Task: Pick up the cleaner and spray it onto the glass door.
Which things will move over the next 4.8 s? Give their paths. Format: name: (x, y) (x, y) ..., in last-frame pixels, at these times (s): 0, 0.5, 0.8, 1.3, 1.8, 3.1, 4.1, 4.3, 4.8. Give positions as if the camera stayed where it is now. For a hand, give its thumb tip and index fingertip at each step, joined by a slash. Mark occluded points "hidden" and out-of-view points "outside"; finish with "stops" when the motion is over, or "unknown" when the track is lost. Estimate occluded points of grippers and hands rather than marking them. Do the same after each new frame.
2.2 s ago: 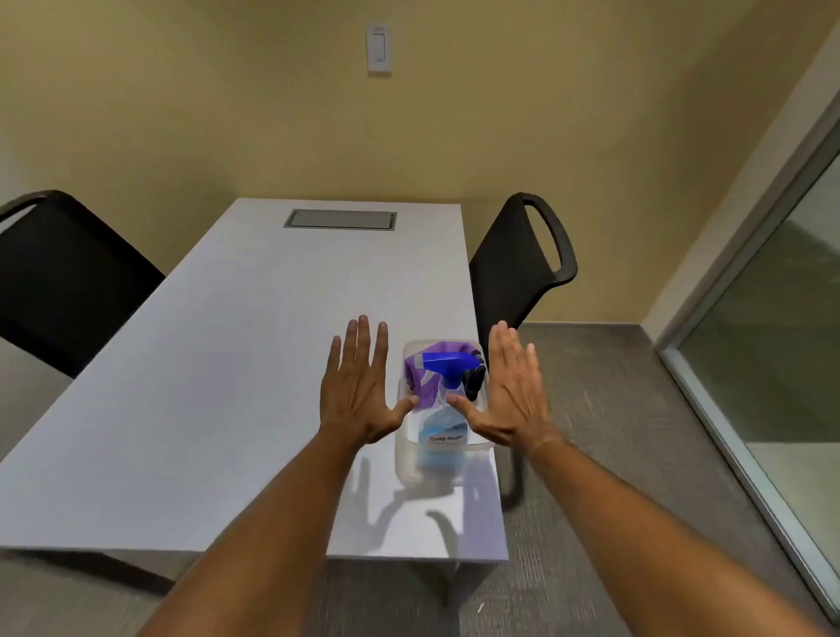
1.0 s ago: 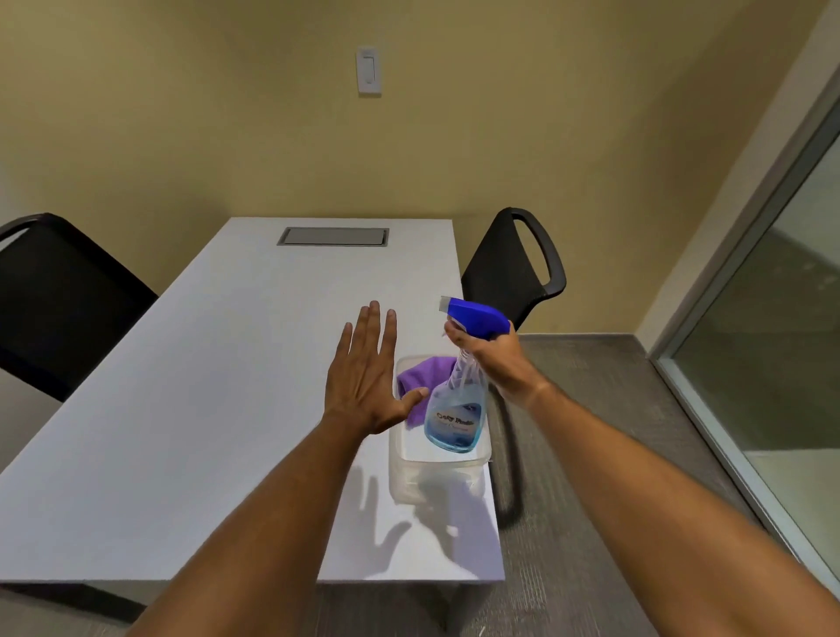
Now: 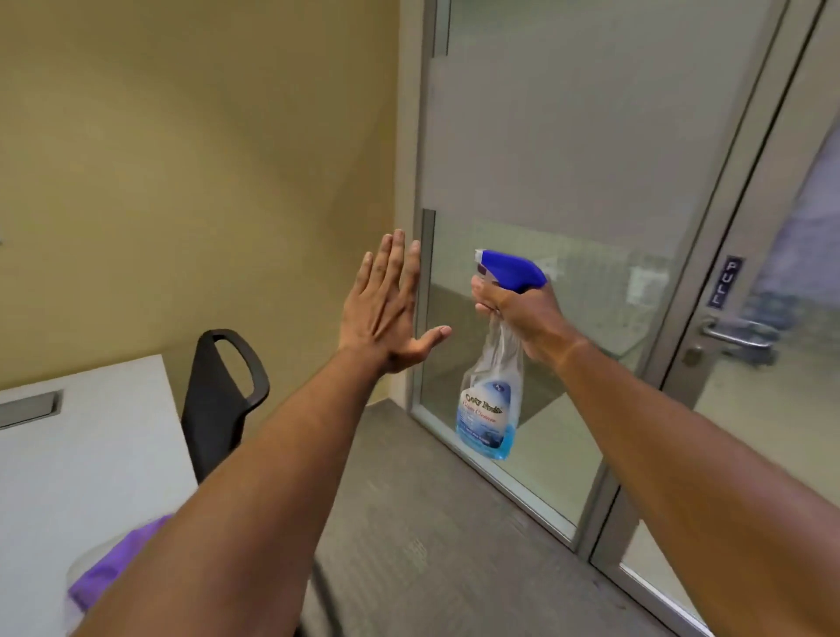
clear spray bottle with blue trigger head: (495, 368) (730, 329) (817, 311) outside outside outside outside outside outside
left hand: (452, 319)/(409, 238) (673, 271)/(648, 192) (752, 246)/(735, 171) outside outside outside outside outside outside
right hand: (470, 284)/(484, 276) (723, 248)/(739, 247) (819, 233)/(835, 224) outside outside outside outside outside outside

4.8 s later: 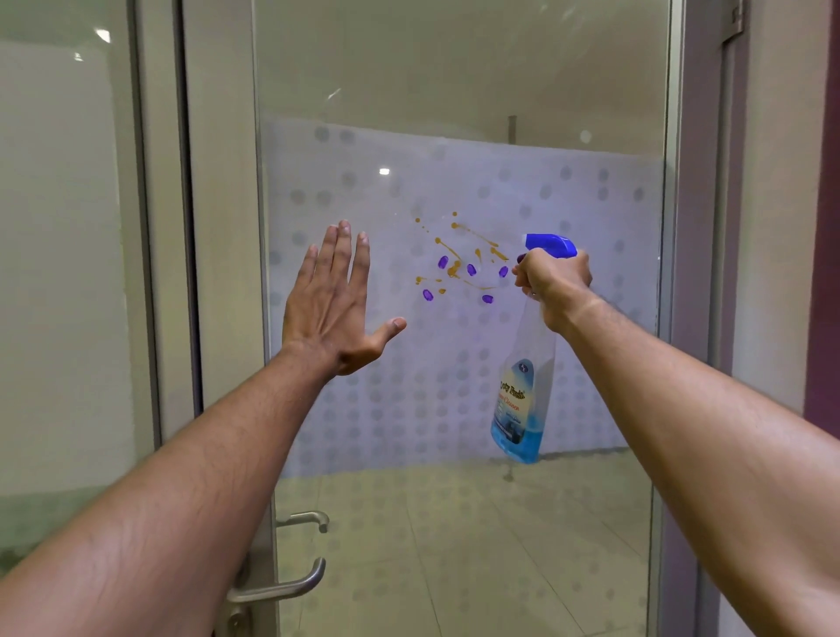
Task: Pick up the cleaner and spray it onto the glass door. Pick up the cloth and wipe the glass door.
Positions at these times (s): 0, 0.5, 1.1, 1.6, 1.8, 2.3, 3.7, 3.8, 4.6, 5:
clear spray bottle with blue trigger head: (528, 361) (488, 395) (269, 606) hidden hidden hidden hidden hidden hidden hidden
left hand: (401, 312)/(355, 230) (368, 348)/(311, 247) (38, 553)/outside unknown
right hand: (521, 272)/(550, 253) (464, 292)/(479, 271) (176, 405)/(208, 383) unknown

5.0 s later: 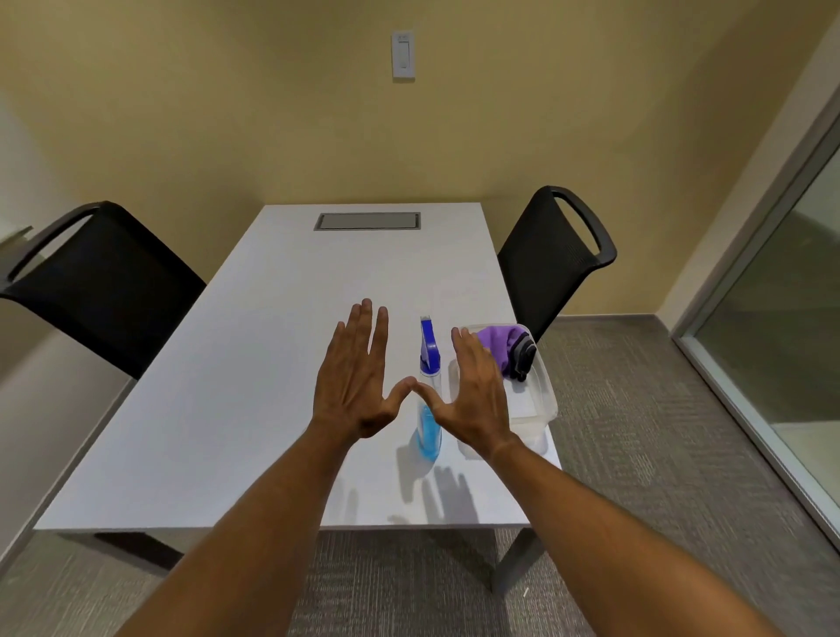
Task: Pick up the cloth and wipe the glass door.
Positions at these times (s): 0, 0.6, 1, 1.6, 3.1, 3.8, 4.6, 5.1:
purple cloth with black trim: (505, 352) (505, 352) (505, 352) (505, 352) (510, 315) (685, 287) outside outside
left hand: (418, 373)/(381, 311) (544, 401)/(494, 332) (562, 397)/(530, 332) (516, 353)/(487, 317) (490, 307)/(483, 302) (669, 257)/(660, 252) outside outside
right hand: (414, 383)/(454, 335) (530, 409)/(554, 345) (560, 387)/(579, 330) (518, 347)/(528, 315) (527, 295)/(531, 291) (730, 274)/(731, 265) outside outside

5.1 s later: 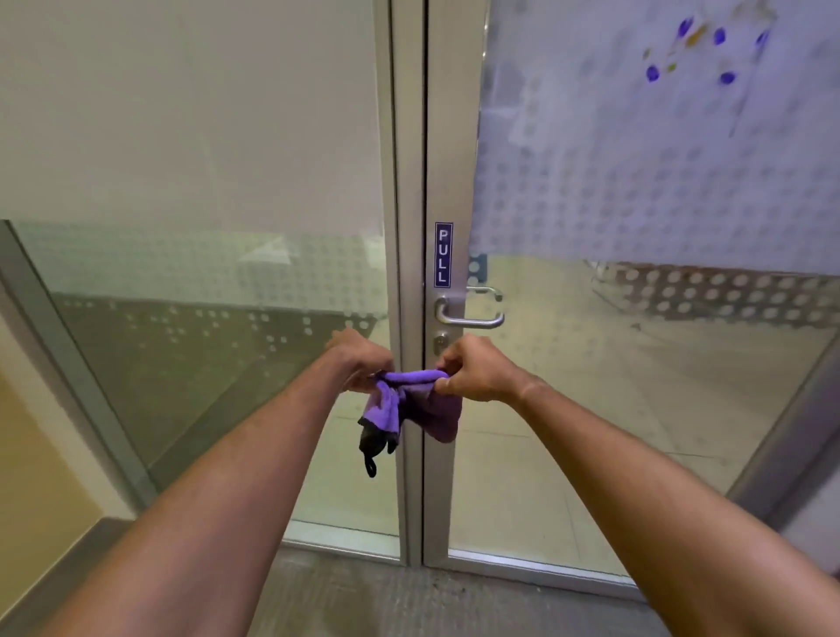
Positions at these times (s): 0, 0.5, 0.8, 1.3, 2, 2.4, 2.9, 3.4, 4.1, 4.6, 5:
purple cloth with black trim: (409, 410) (453, 386) (497, 385) (552, 362) (557, 341) (556, 328) (571, 308) (646, 249) (707, 173) (717, 130) (722, 128)
left hand: (386, 375)/(385, 371) (432, 353)/(429, 354) (473, 325)/(476, 317) (533, 308)/(546, 290) (547, 289)/(549, 278) (544, 274)/(550, 262) (547, 254)/(550, 240) (606, 196)/(611, 184) (679, 116)/(672, 113) (689, 65)/(694, 60) (686, 62)/(688, 56)
right hand: (440, 382)/(438, 380) (472, 337)/(464, 332) (520, 316)/(495, 318) (570, 292)/(545, 293) (596, 308)/(588, 302) (601, 330)/(599, 314) (625, 303)/(623, 299) (710, 217)/(701, 206) (795, 122)/(781, 106) (791, 86)/(803, 68) (690, 99)/(758, 60)

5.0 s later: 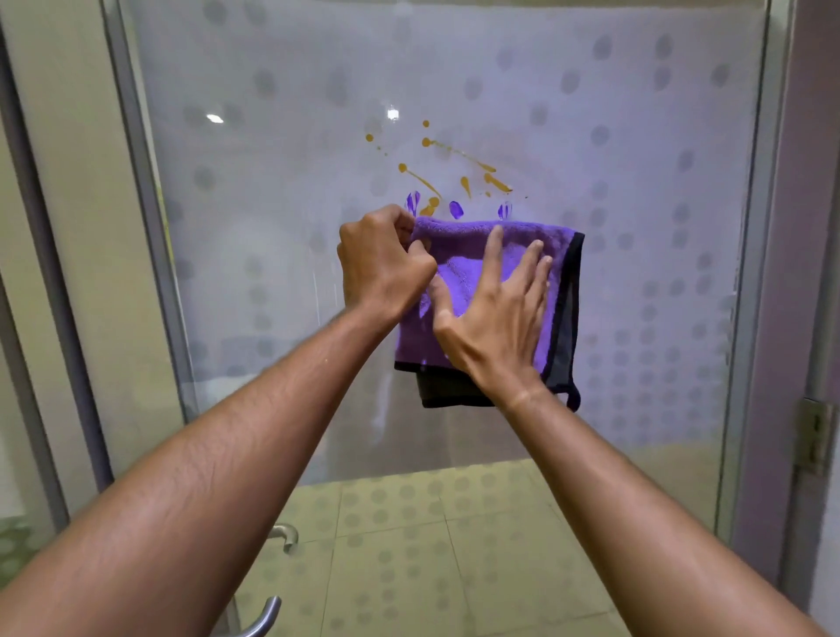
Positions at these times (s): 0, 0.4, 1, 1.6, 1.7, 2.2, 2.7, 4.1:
purple cloth with black trim: (488, 313) (490, 310) (490, 310) (505, 294) (502, 292) (488, 299) (495, 298) (488, 295)
left hand: (418, 241)/(421, 234) (360, 252)/(321, 176) (337, 246)/(285, 172) stops
right hand: (440, 281)/(504, 234) (431, 280)/(491, 233) (434, 271)/(473, 232) (461, 235)/(485, 210) (456, 232)/(481, 206) (429, 302)/(493, 246) (469, 278)/(490, 241) (428, 249)/(476, 216)

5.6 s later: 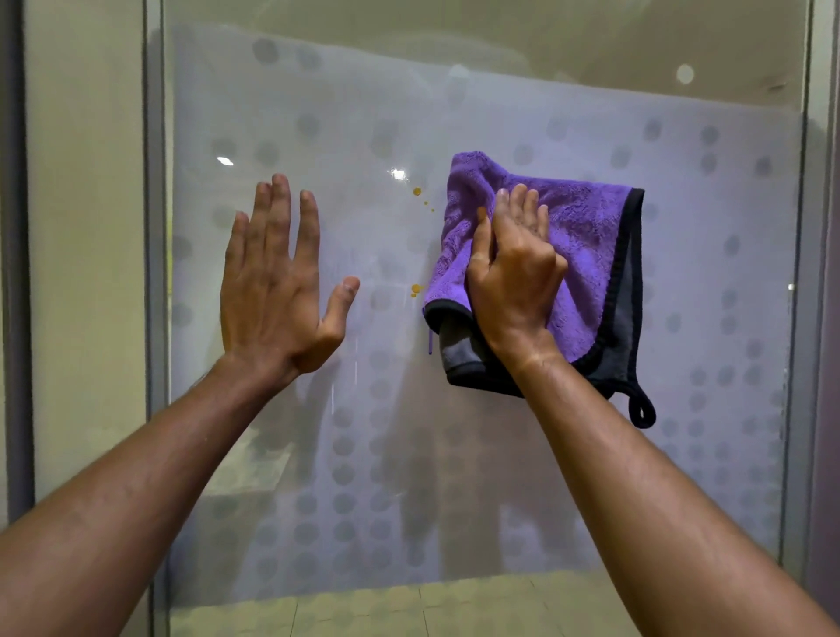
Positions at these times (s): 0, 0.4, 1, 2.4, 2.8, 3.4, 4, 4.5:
purple cloth with black trim: (538, 278) (513, 273) (487, 270) (443, 299) (450, 222) (495, 234) (509, 312) (455, 371)
left hand: (348, 274)/(298, 188) (350, 273)/(299, 186) (351, 274)/(299, 187) (300, 277)/(257, 190) stops
right hand: (488, 217)/(505, 197) (467, 234)/(473, 206) (427, 232)/(430, 211) (391, 261)/(384, 228) (365, 190)/(357, 168) (439, 161)/(437, 136) (477, 274)/(471, 238) (408, 357)/(386, 316)

